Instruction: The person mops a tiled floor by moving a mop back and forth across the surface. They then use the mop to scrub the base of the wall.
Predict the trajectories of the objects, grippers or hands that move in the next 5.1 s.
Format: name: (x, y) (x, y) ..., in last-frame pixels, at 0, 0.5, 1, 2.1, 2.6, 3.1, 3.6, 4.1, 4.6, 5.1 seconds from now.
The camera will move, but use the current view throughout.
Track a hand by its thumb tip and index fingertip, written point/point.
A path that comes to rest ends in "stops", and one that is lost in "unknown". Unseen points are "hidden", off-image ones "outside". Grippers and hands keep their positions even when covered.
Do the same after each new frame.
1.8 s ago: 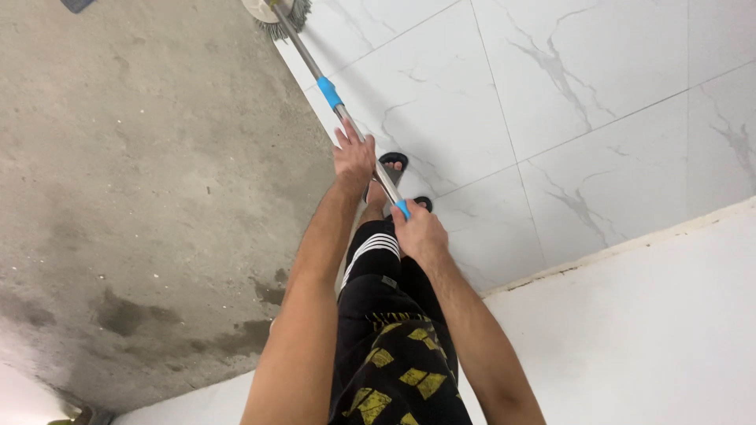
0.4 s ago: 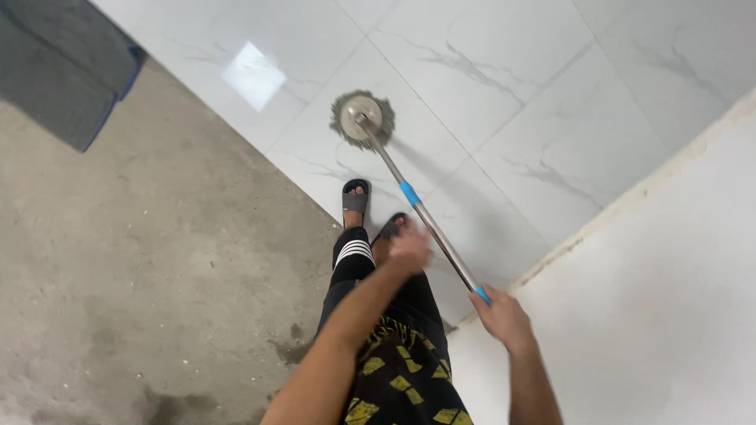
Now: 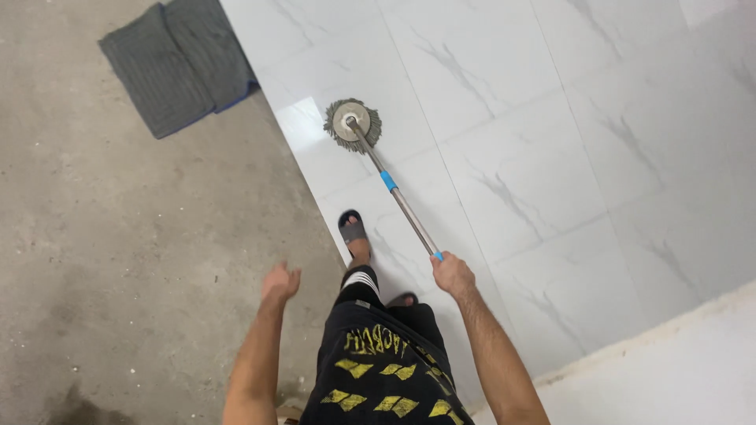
spin mop with metal and blue handle: (387, 179) (331, 103) outside outside outside outside outside outside outside outside
left hand: (299, 268)/(283, 260) (288, 219)/(278, 214) (237, 148)/(227, 157) outside outside outside outside outside outside outside
right hand: (431, 256)/(440, 260) (374, 174)/(383, 162) (325, 41)/(334, 34) outside outside outside outside outside outside outside

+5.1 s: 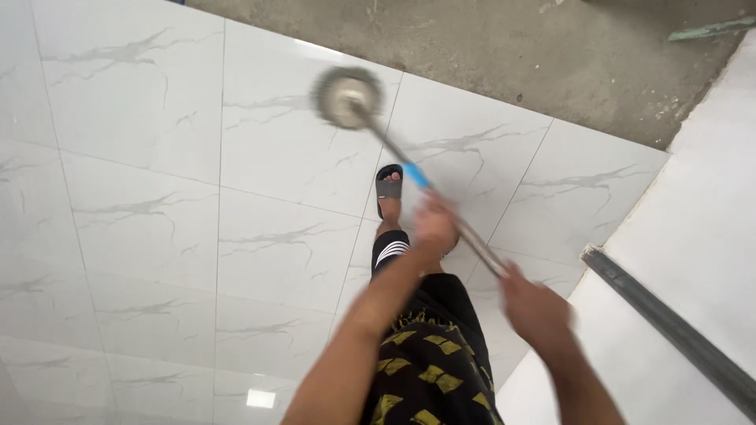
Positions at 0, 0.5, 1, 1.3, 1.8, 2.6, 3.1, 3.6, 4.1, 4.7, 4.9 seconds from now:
spin mop with metal and blue handle: (416, 176) (348, 149) (519, 204) (429, 189) (496, 219) (494, 194) (709, 247) (545, 187) (697, 250) (487, 225) (608, 276)
left hand: (449, 221)/(446, 195) (381, 186)/(377, 175) (542, 262)/(545, 251) (453, 239)/(447, 229) (500, 265)/(499, 255) (488, 230)/(480, 206) (708, 310)/(711, 284) (539, 236)/(529, 233) (705, 318)/(701, 294) (497, 253)/(483, 234) (626, 333)/(622, 315)
right hand: (504, 280)/(509, 263) (424, 246)/(428, 225) (588, 344)/(597, 335) (503, 301)/(504, 280) (582, 329)/(584, 317) (569, 281)/(570, 278) outside (637, 287)/(629, 279) outside (551, 298)/(549, 303) (704, 391)/(703, 379)

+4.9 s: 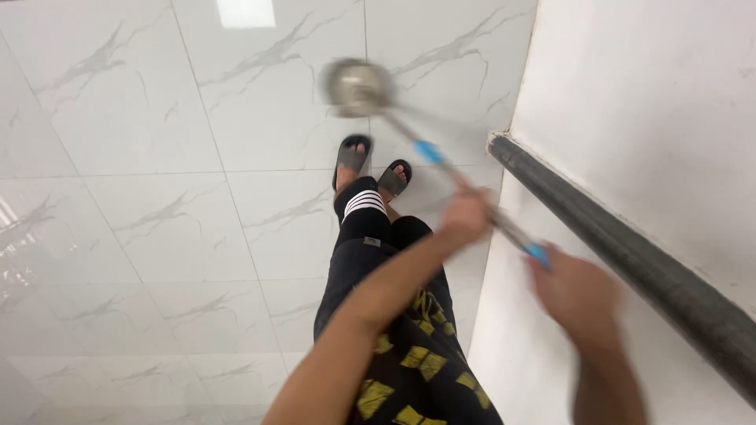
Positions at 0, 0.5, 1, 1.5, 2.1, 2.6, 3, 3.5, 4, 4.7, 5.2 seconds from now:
spin mop with metal and blue handle: (429, 152) (397, 177) (462, 209) (330, 206) (379, 238) (252, 231) (359, 256) (431, 268) (408, 137) (218, 114) (374, 142)
left hand: (487, 219)/(483, 199) (435, 233)/(433, 218) (510, 284)/(509, 250) (377, 262)/(377, 234) (412, 309)/(414, 286) (305, 266)/(296, 248) (412, 300)/(407, 273) (467, 326)/(461, 304) (476, 208)/(467, 183) (289, 166)/(291, 155) (429, 224)/(431, 200)
right hand: (531, 259)/(543, 247) (466, 282)/(480, 266) (536, 333)/(559, 326) (383, 311)/(400, 294) (401, 366)/(431, 358) (298, 315)/(312, 298) (432, 352)/(441, 339) (485, 381)/(497, 361) (518, 244)/(528, 228) (294, 200)/(308, 185) (432, 284)/(471, 270)

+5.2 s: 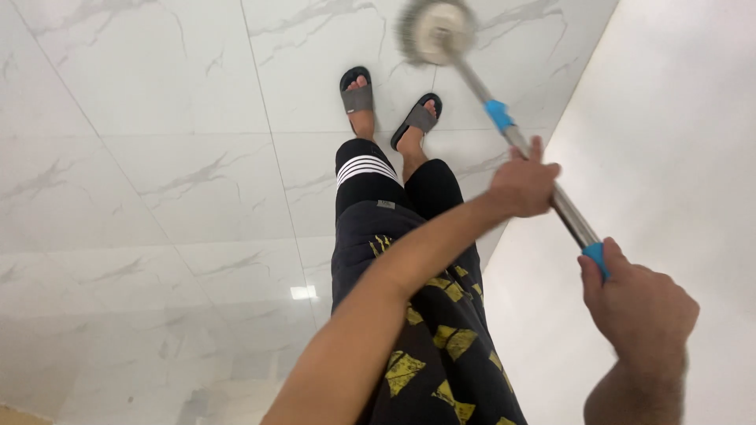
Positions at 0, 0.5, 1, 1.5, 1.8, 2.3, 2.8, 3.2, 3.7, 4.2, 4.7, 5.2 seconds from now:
spin mop with metal and blue handle: (499, 116) (335, 91) (515, 143) (489, 164) (394, 158) (399, 187) (378, 194) (360, 205) (335, 166) (575, 200) (446, 190) (571, 217)
left hand: (548, 201)/(546, 176) (389, 154)/(383, 136) (555, 206)/(548, 183) (514, 219)/(509, 191) (414, 175)/(396, 162) (366, 156)/(386, 150) (342, 150)/(361, 148) (363, 161)/(365, 158) (370, 188)/(358, 156) (587, 249)/(592, 228) (466, 209)/(458, 191) (590, 264)/(592, 253)
right hand: (582, 264)/(611, 251) (432, 195)/(438, 180) (620, 255)/(631, 242) (562, 264)/(569, 244) (484, 237)/(485, 220) (535, 306)/(534, 277) (560, 303)/(570, 270) (498, 326)/(502, 296) (416, 240)/(421, 227) (623, 313)/(638, 304) (516, 259)/(522, 257) (614, 327)/(626, 326)

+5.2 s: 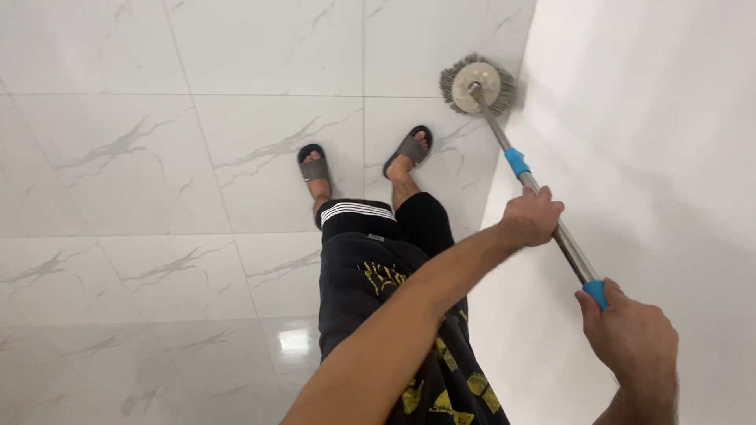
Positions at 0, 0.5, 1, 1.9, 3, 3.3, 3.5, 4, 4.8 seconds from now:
spin mop with metal and blue handle: (516, 162) (206, 164) (378, 188) (517, 136) (385, 134) (207, 129) (293, 137) (327, 160) (494, 197)
left hand: (551, 226)/(552, 214) (271, 196)/(265, 180) (426, 252)/(425, 237) (549, 200)/(550, 182) (435, 200)/(430, 182) (273, 171)/(263, 155) (359, 195)/(357, 179) (378, 223)/(377, 206) (515, 250)/(516, 235)
right hand: (580, 295)/(601, 298) (292, 235)/(308, 225) (449, 324)/(475, 304) (610, 273)/(631, 266) (467, 257)/(484, 236) (297, 205)/(313, 199) (377, 242)/(395, 223) (387, 283)/(407, 262) (546, 328)/(568, 331)

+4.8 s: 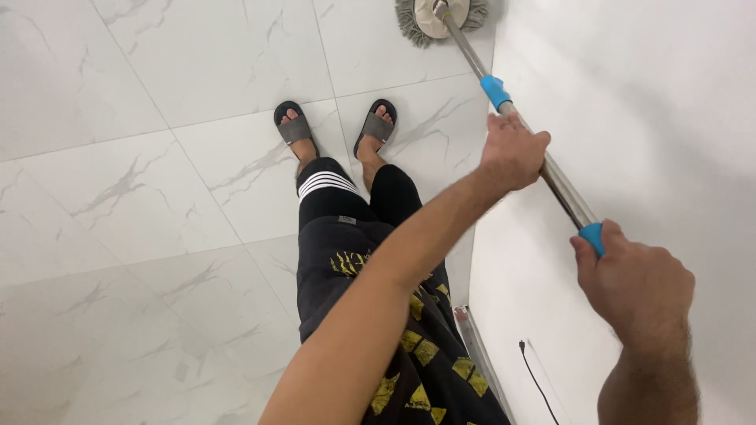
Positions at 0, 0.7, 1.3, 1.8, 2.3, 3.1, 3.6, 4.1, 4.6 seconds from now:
spin mop with metal and blue handle: (495, 92) (472, 120) (265, 161) (319, 172) (250, 190) (496, 163) (361, 183) (454, 209) (209, 234)
left hand: (531, 159)/(531, 141) (527, 191)/(523, 167) (328, 192)/(324, 178) (392, 225)/(388, 200) (317, 227)/(306, 212) (534, 214)/(525, 200) (409, 212)/(407, 200) (492, 261)/(492, 243) (273, 243)/(264, 237)
right hand: (578, 244)/(609, 244) (568, 257)/(592, 249) (350, 259)/(366, 235) (387, 298)/(416, 284) (320, 287)/(339, 266) (562, 293)/(572, 274) (448, 265)/(450, 249) (510, 334)/(527, 325) (288, 293)/(300, 277)

